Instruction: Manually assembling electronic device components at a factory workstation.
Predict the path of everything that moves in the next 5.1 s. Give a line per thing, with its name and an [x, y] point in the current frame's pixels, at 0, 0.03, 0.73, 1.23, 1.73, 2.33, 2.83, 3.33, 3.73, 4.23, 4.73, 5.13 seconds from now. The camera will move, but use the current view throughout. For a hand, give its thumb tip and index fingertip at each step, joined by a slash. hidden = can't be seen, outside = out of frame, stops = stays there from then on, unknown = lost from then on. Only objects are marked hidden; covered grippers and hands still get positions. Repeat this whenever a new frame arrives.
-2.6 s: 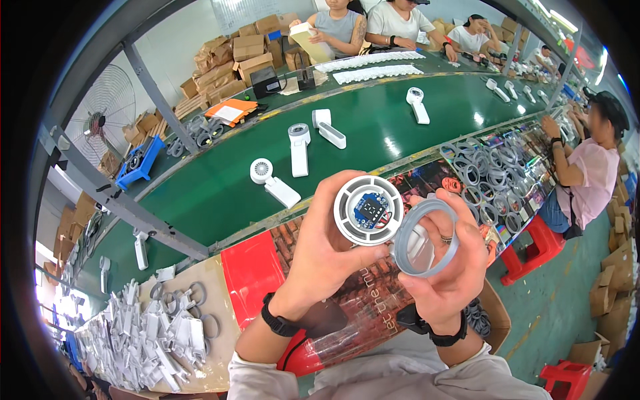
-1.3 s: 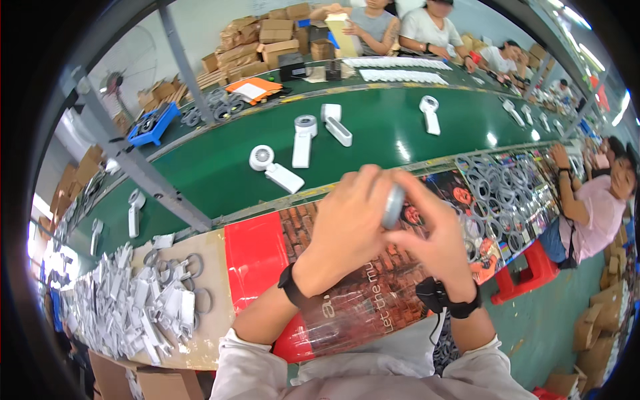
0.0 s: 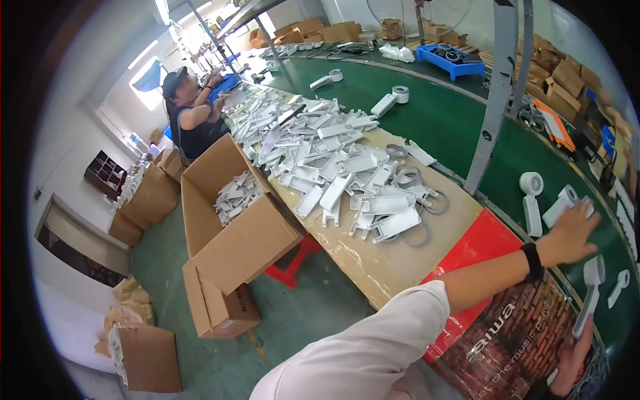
white handheld fan: [590, 292] [590, 290] [604, 269] stops
white handheld fan: [531, 203] [531, 203] [533, 204] [611, 286] [600, 363] [589, 364] [600, 343] [599, 316] [601, 254] [603, 245] stops
gray plastic ring: [599, 269] [599, 270] [609, 252] stops
left hand: [588, 250]/[593, 215] [583, 245]/[587, 211] [525, 195]/[527, 170] [603, 275]/[614, 230] unknown
right hand: [588, 321]/[584, 318] [588, 318]/[584, 315] [594, 333]/[600, 319] [600, 353]/[602, 331] unknown

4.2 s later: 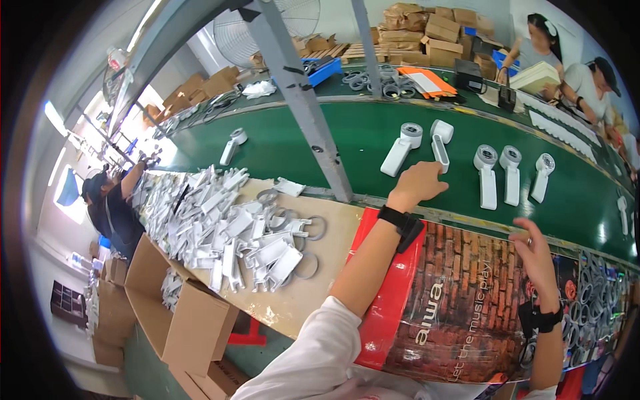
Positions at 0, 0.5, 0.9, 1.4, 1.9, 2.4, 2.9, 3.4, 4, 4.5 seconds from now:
white handheld fan: [542, 177] [542, 177] [542, 177] [518, 171] [548, 242] [549, 279] [555, 279] [566, 289] [568, 279] [563, 281]
gray plastic ring: hidden hidden hidden hidden hidden [584, 294] [588, 305] [600, 314] [595, 310] [594, 309]
left hand: [440, 184]/[433, 171] [436, 183]/[431, 171] [427, 174]/[423, 162] [481, 188]/[472, 149] [534, 213]/[529, 165] [537, 262]/[543, 210] [546, 271]/[549, 211] [543, 294]/[554, 217] [542, 299]/[552, 223] [537, 297]/[553, 226]
right hand: [514, 248]/[514, 225] [491, 236]/[492, 219] [502, 194]/[506, 178] [513, 206]/[514, 194] [575, 294]/[580, 277] [569, 297]/[576, 295] [546, 319]/[589, 280] [532, 320]/[590, 315] [534, 316]/[591, 299] [539, 314]/[590, 296]

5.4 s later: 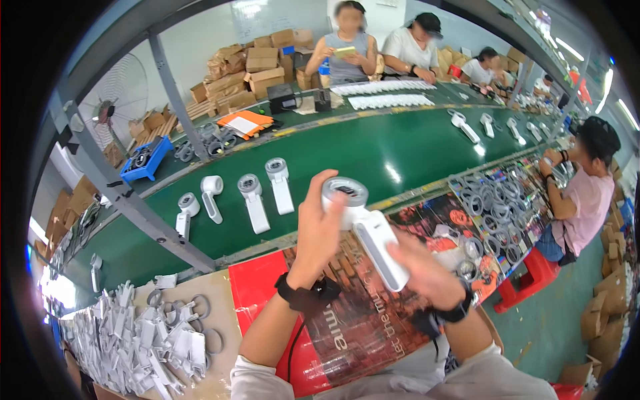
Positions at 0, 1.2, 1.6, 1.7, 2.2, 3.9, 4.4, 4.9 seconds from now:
white handheld fan: [365, 228] [300, 130] stops
gray plastic ring: [344, 191] [293, 118] stops
left hand: [357, 204]/[347, 180] [357, 241]/[359, 242] [344, 240]/[347, 238] [354, 226]/[357, 229] [364, 247]/[368, 249] [352, 241]/[356, 241] [329, 214]/[330, 208] [327, 223]/[325, 218]

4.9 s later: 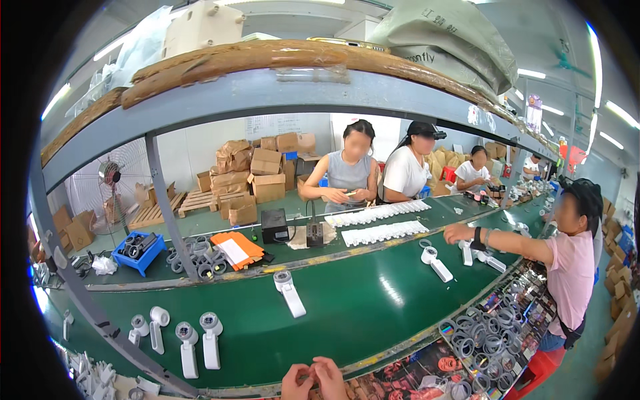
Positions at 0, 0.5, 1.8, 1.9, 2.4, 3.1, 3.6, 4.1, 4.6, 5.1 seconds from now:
left hand: [310, 375]/[309, 369] [310, 380]/[306, 367] [301, 375]/[301, 371] stops
right hand: [318, 366]/[314, 357] [320, 369]/[314, 363] [316, 372]/[312, 376] [314, 372]/[311, 376] [307, 371]/[308, 376] [306, 369]/[302, 376] [312, 370]/[312, 364] [309, 373]/[308, 375] [310, 370]/[305, 375] [312, 374]/[309, 379]

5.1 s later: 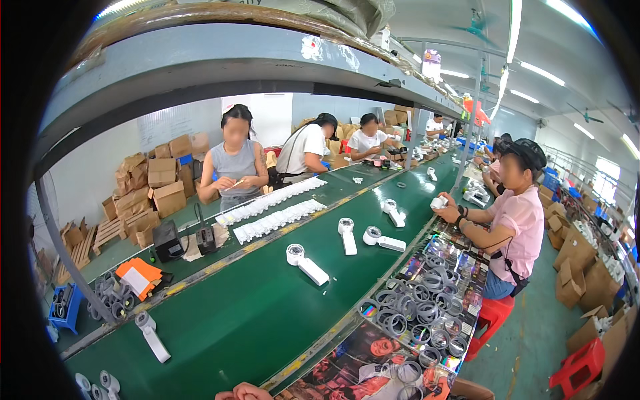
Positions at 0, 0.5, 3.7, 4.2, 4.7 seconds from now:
left hand: outside/[236, 397] outside/[235, 396] [244, 399]/[248, 395] stops

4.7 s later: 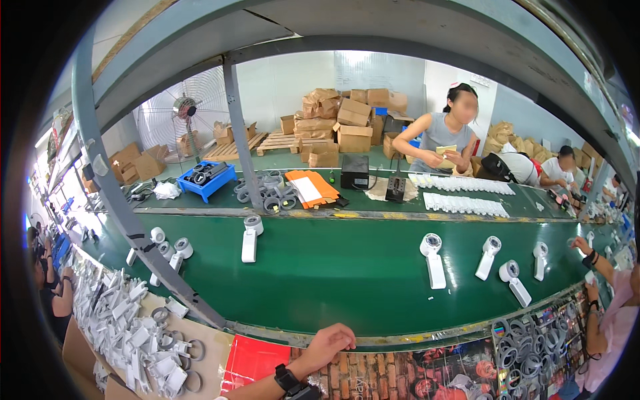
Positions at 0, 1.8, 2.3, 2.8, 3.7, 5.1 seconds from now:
left hand: [349, 338]/[353, 338] outside outside outside outside outside

